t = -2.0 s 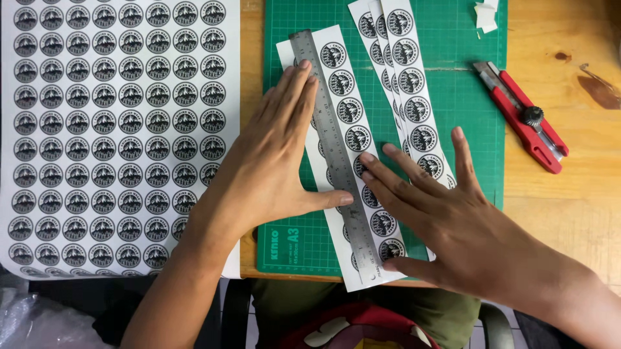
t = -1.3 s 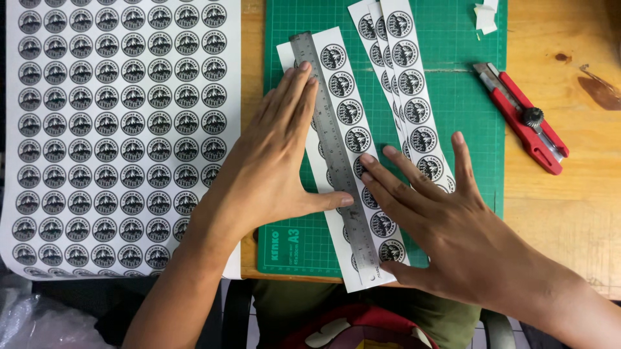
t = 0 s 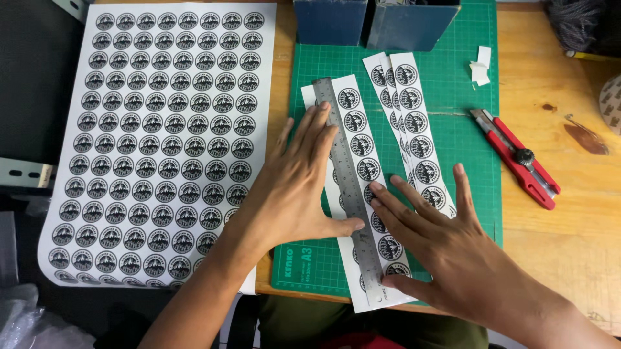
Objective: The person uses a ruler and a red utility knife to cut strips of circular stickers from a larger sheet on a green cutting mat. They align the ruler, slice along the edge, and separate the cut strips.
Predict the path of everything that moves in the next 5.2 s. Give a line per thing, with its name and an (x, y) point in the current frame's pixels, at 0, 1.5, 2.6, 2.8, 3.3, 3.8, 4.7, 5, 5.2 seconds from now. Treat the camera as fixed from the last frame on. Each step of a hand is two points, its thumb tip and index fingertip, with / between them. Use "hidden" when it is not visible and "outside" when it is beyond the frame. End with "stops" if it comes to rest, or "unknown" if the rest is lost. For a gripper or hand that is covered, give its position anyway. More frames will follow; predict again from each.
red utility knife: (516, 158) (517, 145) (351, 107) (348, 106) (351, 121) (369, 186) (433, 145) (415, 134) (394, 124)
left hand: (365, 230)/(333, 120) (367, 239)/(336, 122) (364, 220)/(331, 132) (362, 222)/(333, 131) (363, 224)/(331, 131) (368, 226)/(332, 135) (362, 227)/(341, 121) (362, 226)/(345, 134) (362, 226)/(338, 130)
right hand: (380, 280)/(370, 205) (508, 158)/(524, 137) (361, 113)/(347, 78) (361, 110)/(347, 82) (364, 125)/(348, 90) (390, 201)/(368, 154) (421, 160)/(427, 125) (404, 148)/(406, 107) (387, 140)/(382, 96)

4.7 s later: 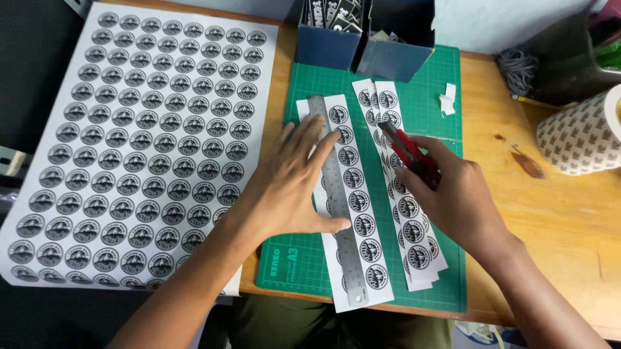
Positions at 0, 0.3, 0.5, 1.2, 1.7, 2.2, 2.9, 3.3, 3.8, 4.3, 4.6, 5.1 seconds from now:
red utility knife: (413, 158) (400, 147) (383, 137) (347, 122) (349, 120) (352, 121) (348, 126) (345, 129) (349, 140) (352, 156) (356, 171) (358, 195)
left hand: (347, 231)/(335, 132) (347, 230)/(337, 144) (347, 231)/(331, 140) (349, 226)/(326, 135) (349, 227)/(326, 137) (349, 227)/(327, 137) (348, 227)/(327, 138) (348, 226)/(326, 138) (347, 226)/(326, 142) (348, 226)/(326, 141) (347, 225)/(327, 141) (350, 227)/(326, 157)
right hand: (402, 172)/(407, 143) (388, 160)/(391, 125) (373, 152)/(371, 114) (343, 128)/(339, 115) (347, 126)/(356, 128) (351, 128)/(356, 128) (347, 131)/(346, 126) (343, 134)/(337, 122) (345, 143)/(340, 134) (346, 156)/(334, 126) (353, 176)/(341, 136) (357, 202)/(347, 161)

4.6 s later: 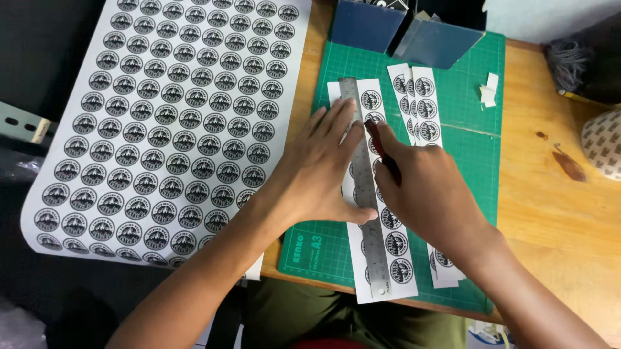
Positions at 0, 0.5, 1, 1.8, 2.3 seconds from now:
red utility knife: (388, 162) (389, 187) (392, 188) (390, 214) (394, 229)
left hand: (372, 217)/(358, 128) (375, 219)/(356, 144) (374, 219)/(357, 155) (375, 229)/(358, 162) (378, 241)/(364, 153)
right hand: (385, 166)/(374, 123) (387, 194)/(379, 151) (387, 196)/(380, 153) (388, 226)/(384, 175) (389, 246)/(389, 196)

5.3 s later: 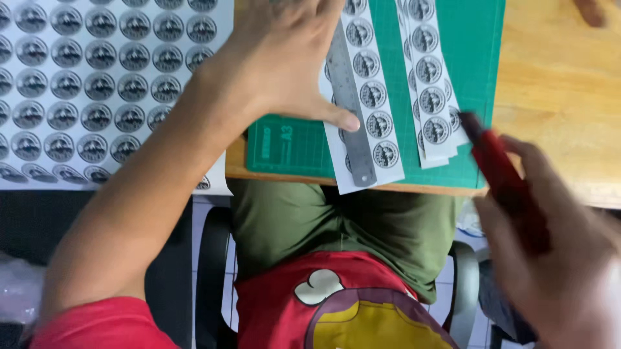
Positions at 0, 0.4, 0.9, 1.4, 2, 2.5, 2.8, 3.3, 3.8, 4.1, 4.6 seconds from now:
red utility knife: (509, 189) (528, 13) stops
strip of round stickers: (369, 76) (369, 76) (369, 76) (366, 68) (368, 60) (369, 65) (376, 62) (372, 59) (379, 50) (384, 71) (393, 57)
right hand: (481, 197)/(505, 141) (510, 35)/(522, 5) outside outside outside (361, 52)/outside (367, 47)/outside (353, 15)/outside (358, 11)/outside (364, 30)/outside (391, 14)/outside

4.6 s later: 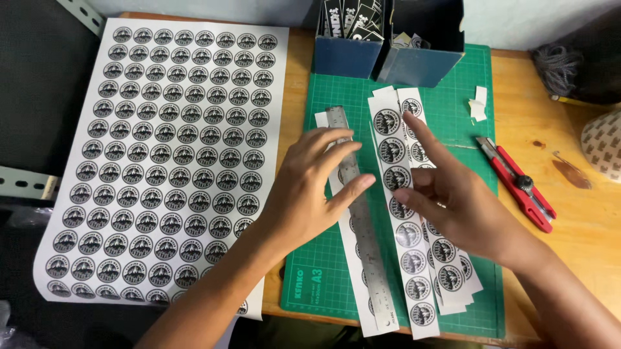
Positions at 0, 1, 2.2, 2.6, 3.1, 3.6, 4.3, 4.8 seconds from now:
strip of round stickers: (403, 213) (393, 210) (391, 211) (389, 213) (390, 213) (397, 206) (400, 202) (411, 201)
left hand: (371, 180)/(359, 146) (375, 181)/(377, 183) (372, 181)/(373, 185) (370, 179)/(370, 186) (369, 180)/(369, 186) (372, 186)/(367, 190) (384, 197)/(377, 203) (354, 165)/(348, 176)
right hand: (399, 196)/(408, 114) (394, 211)/(403, 134) (390, 214)/(402, 137) (391, 217)/(393, 157) (381, 220)/(410, 232) (388, 209)/(389, 217) (392, 205)/(394, 220) (401, 210)/(409, 214)

